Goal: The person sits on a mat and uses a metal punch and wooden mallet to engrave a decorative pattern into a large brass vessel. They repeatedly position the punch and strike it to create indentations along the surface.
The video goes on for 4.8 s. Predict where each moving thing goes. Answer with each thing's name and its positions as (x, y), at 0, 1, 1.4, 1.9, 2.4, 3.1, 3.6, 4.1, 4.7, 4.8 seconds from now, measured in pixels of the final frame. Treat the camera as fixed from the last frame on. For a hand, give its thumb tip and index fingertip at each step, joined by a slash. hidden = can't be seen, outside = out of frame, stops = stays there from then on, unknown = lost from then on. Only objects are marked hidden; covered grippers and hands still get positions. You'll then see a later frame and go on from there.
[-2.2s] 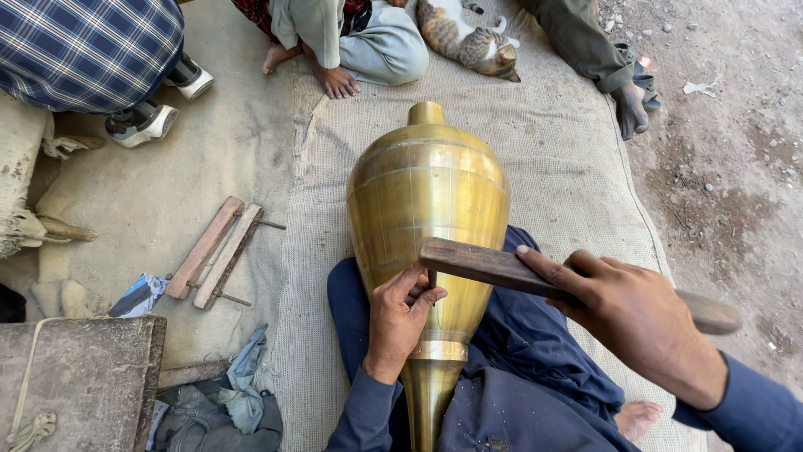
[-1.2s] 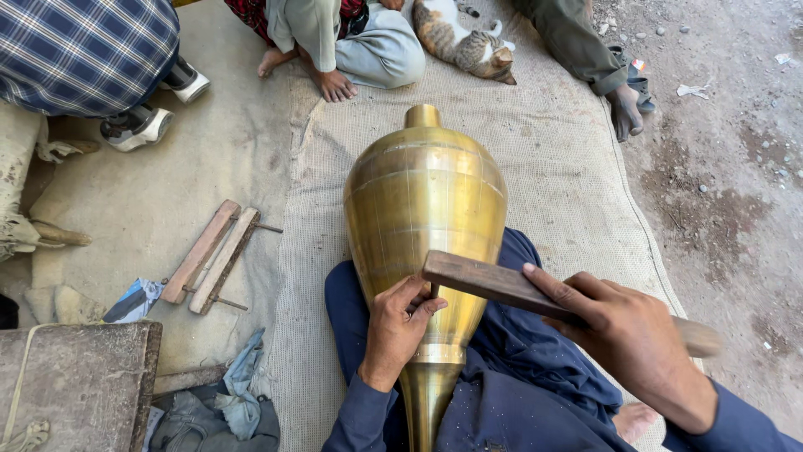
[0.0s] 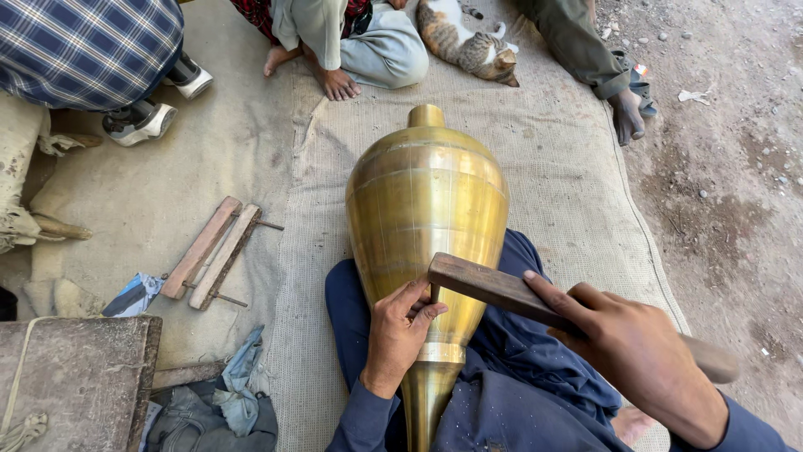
dark wooden mallet stick: (577, 314) (548, 299) (547, 302) (542, 301) (569, 319) (530, 301) (570, 315) (555, 292) (551, 275) (559, 292)
small metal punch: (434, 295) (430, 299) (429, 305) (426, 306) (425, 317) (407, 281) (450, 282) (448, 277) (438, 276) (438, 276)
left hand: (448, 309)/(438, 271) (442, 312)/(430, 278) (445, 314)/(432, 306) (441, 317)/(426, 285) (442, 318)/(434, 309) (422, 290)/(410, 260) (450, 299)/(465, 264) (449, 295)/(458, 257) (444, 295)/(443, 257) (443, 295)/(441, 258)
right hand: (540, 336)/(522, 266) (543, 337)/(516, 268) (538, 331)/(515, 266) (542, 335)/(513, 267) (541, 342)/(498, 280) (532, 333)/(538, 266) (536, 343)/(566, 290) (541, 328)/(560, 272) (535, 318)/(542, 253) (536, 319)/(533, 256)

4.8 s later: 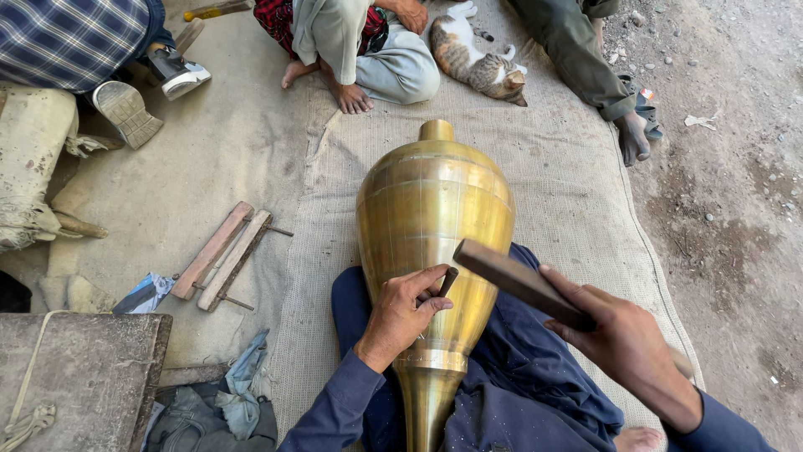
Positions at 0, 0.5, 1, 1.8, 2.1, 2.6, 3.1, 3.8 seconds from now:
dark wooden mallet stick: (565, 304) (546, 287) (554, 304) (554, 312) (541, 305) (546, 319) (537, 316) (549, 330)
small metal punch: (445, 284) (439, 288) (438, 295) (438, 299) (439, 298) (438, 300) (440, 305) (443, 312)
left hand: (450, 303)/(449, 266) (449, 305)/(442, 268) (448, 312)/(443, 272) (448, 317)/(443, 273) (449, 314)/(442, 277) (449, 320)/(445, 283) (448, 322)/(445, 288) (448, 329)/(451, 296)
right hand: (541, 330)/(539, 267) (540, 329)/(538, 260) (539, 330)/(531, 260) (539, 337)/(529, 267) (539, 338)/(530, 271) (539, 342)/(534, 274) (540, 347)/(540, 281) (543, 356)/(548, 294)

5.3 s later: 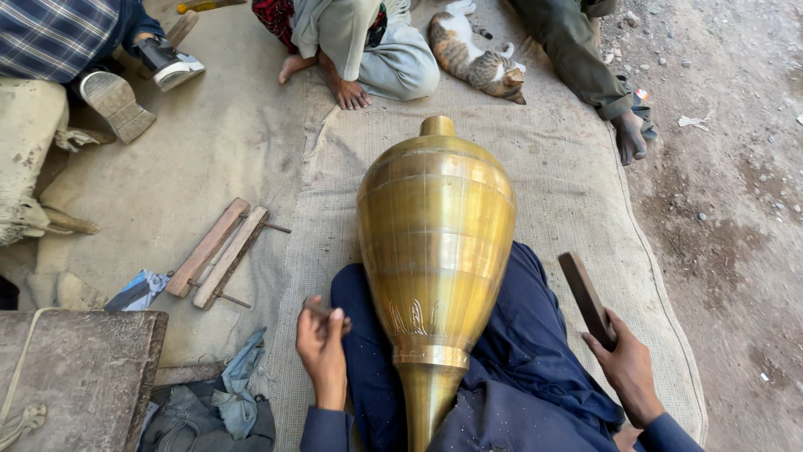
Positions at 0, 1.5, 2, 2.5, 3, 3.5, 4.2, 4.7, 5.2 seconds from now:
dark wooden mallet stick: (595, 314) (493, 287) (493, 287) (493, 287) (493, 287) (493, 287) (590, 322) stops
small metal punch: (326, 315) hidden hidden hidden hidden hidden (346, 323) hidden hidden
left hand: (338, 307)/(322, 290) (342, 404)/(332, 378) (341, 408)/(331, 388) unknown
right hand: (573, 324)/(603, 296) (455, 194)/(463, 162) (446, 193)/(453, 161) (435, 186)/(444, 153) (437, 196)/(449, 160) (437, 211)/(450, 169) (579, 317)/(613, 310) (549, 293)/(580, 270) (477, 264)/(504, 223)

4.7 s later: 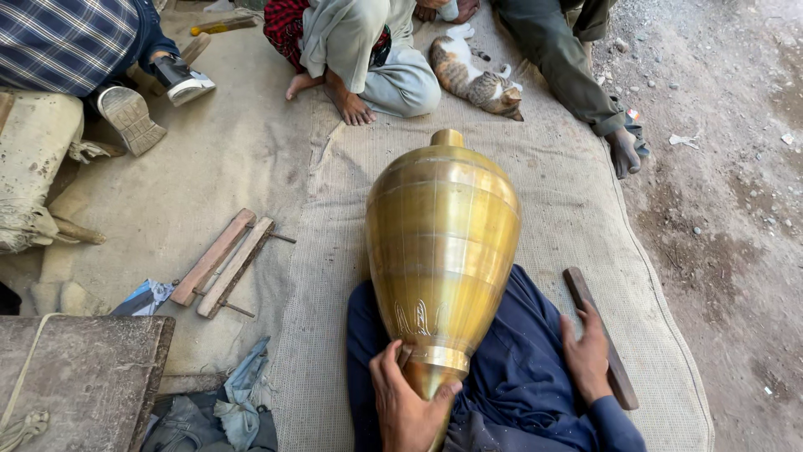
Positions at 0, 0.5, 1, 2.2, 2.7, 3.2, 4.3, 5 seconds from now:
dark wooden mallet stick: (600, 336) (599, 335) (599, 335) (564, 312) (556, 312) (552, 297) (587, 321) (560, 324)
small metal punch: hidden hidden hidden (401, 312) (407, 315) (418, 314) (437, 309) (446, 295)
left hand: (447, 372)/(393, 340) (463, 378)/(417, 352) (459, 392)/(427, 362) (419, 313)/(397, 296) (426, 316)/(407, 303) (439, 313)/(418, 302) (456, 309)/(445, 302) (455, 311)/(451, 279)
right hand: (554, 302)/(583, 280) (484, 273)/(509, 233) (506, 292)/(522, 252) (557, 341)/(574, 299) (548, 339)/(561, 286) (541, 303)/(504, 264) (559, 329)/(510, 286) (550, 340)/(544, 282)

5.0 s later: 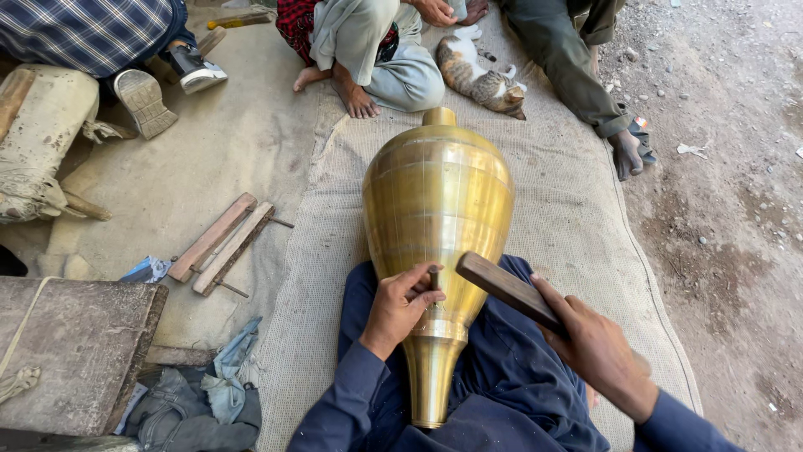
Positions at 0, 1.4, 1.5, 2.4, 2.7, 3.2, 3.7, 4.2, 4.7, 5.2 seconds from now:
dark wooden mallet stick: (546, 310) (513, 281) (528, 289) (542, 288) (526, 297) (567, 283) (544, 258) (565, 286) (555, 286) (560, 294)
small metal punch: (434, 280) (410, 304) (410, 308) hidden hidden (433, 271) (439, 269) (442, 276) (446, 281) (446, 284)
left hand: (443, 296)/(440, 264) (432, 295)/(420, 292) (429, 298)/(416, 290) (431, 304)/(421, 296) (436, 301)/(427, 293) (444, 284)/(436, 254) (449, 287)/(444, 254) (449, 291)/(445, 256) (453, 297)/(453, 266) (452, 300)/(451, 269)
right hand: (539, 331)/(535, 271) (519, 296)/(452, 251) (509, 298)/(440, 259) (513, 302)/(446, 267) (537, 307)/(468, 268) (544, 287)/(530, 236) (538, 295)/(530, 232) (543, 309)/(532, 243) (549, 320)/(541, 259) (552, 319)/(544, 268)

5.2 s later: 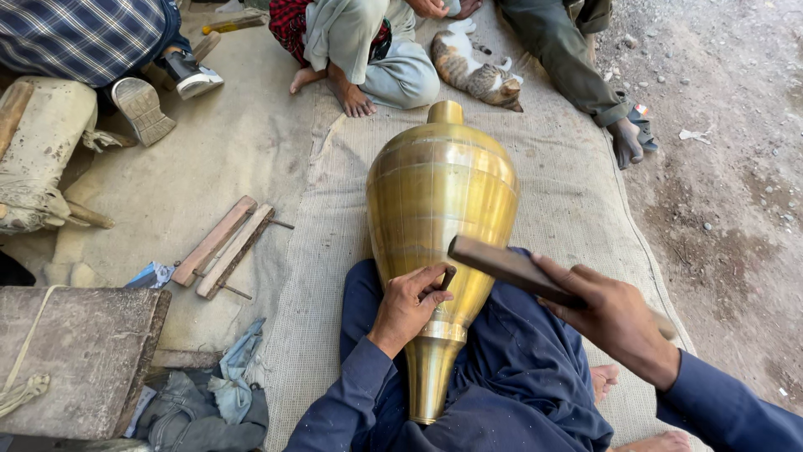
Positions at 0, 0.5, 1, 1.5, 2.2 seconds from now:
dark wooden mallet stick: (558, 286) (551, 281) (541, 268) (548, 277) (564, 286)
small metal punch: (445, 280) (429, 283) (415, 285) (419, 290) (437, 273)
left hand: (452, 296)/(449, 264) (447, 294)/(434, 274) (435, 288)/(411, 268) (439, 284)/(428, 285) (451, 286)/(438, 258)
right hand: (552, 311)/(542, 261) (536, 307)/(515, 247) (530, 280)/(465, 241) (528, 288)/(464, 251) (541, 305)/(518, 245)

